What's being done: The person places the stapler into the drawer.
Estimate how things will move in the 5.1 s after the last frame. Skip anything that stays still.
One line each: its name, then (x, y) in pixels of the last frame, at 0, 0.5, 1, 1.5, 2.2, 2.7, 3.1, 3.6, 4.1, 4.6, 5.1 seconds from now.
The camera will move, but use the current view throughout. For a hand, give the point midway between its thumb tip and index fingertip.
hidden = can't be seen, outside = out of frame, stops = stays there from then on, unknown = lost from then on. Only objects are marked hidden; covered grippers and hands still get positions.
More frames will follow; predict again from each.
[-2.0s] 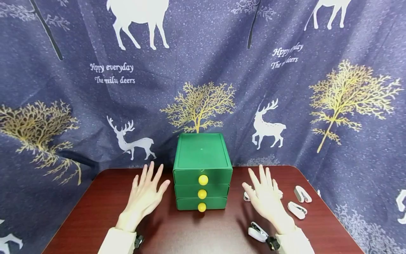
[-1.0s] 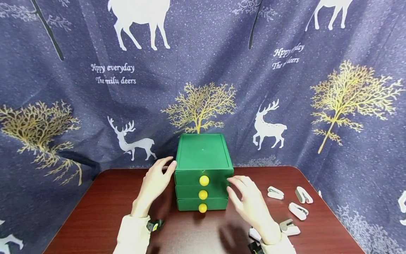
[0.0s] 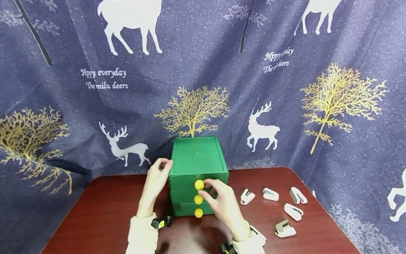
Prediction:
green drawer with yellow knob: (199, 181) (198, 181) (199, 181) (200, 187) (201, 199) (201, 204) stops
right hand: (200, 189) (196, 187) (197, 189) (197, 197) (199, 212) (200, 221) (200, 224) (204, 222) (240, 220) (248, 225) (254, 236)

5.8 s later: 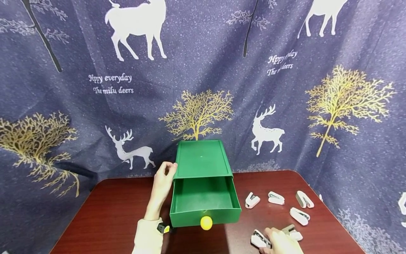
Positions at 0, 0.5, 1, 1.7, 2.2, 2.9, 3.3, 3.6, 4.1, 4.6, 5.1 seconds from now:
small white stapler: (261, 241) (263, 235) (261, 216) (250, 191) (227, 184) (201, 191) (197, 196) (196, 199) (192, 203) (189, 205) (189, 205)
right hand: (262, 247) (264, 243) (264, 224) (251, 195) (229, 188) (205, 196) (201, 201) (200, 203) (194, 206) (193, 200) (231, 189)

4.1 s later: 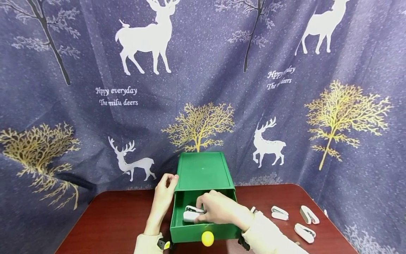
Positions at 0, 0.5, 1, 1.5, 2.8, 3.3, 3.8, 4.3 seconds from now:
taupe and white stapler: (296, 249) (296, 249) (296, 249) (296, 249) (296, 249) (294, 243) (292, 238) (291, 235)
right hand: (195, 218) (195, 211) (234, 200) (270, 213) unknown

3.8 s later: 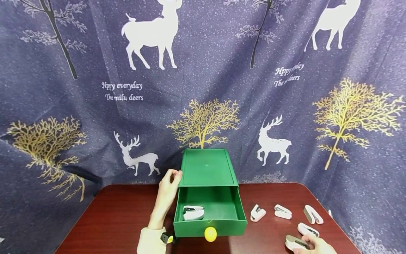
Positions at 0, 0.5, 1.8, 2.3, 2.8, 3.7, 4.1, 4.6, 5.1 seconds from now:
taupe and white stapler: (296, 238) (294, 234) (262, 210) (253, 204) (239, 207) (217, 203) (213, 204) (208, 203) (207, 203)

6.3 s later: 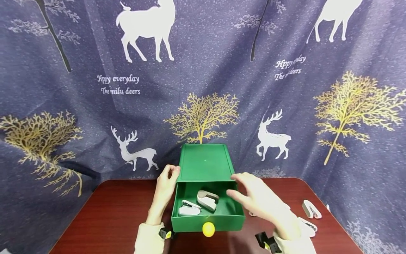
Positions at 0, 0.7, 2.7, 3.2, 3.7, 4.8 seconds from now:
small white stapler: (308, 227) (308, 227) (308, 227) (305, 225) (306, 226) (282, 204)
right hand: (229, 185) (270, 205) (314, 237) (309, 228) (306, 231) (284, 207)

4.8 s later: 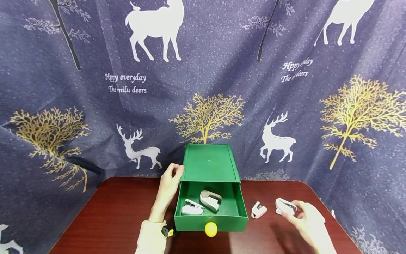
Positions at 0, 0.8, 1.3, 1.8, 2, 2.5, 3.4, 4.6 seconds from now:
small white stapler: (286, 207) (262, 197) (252, 193) (237, 194) (234, 194) (227, 197) (223, 197) (226, 199)
right hand: (287, 210) (262, 201) (252, 198) (236, 195) (233, 196) (228, 198) (226, 202) (227, 212)

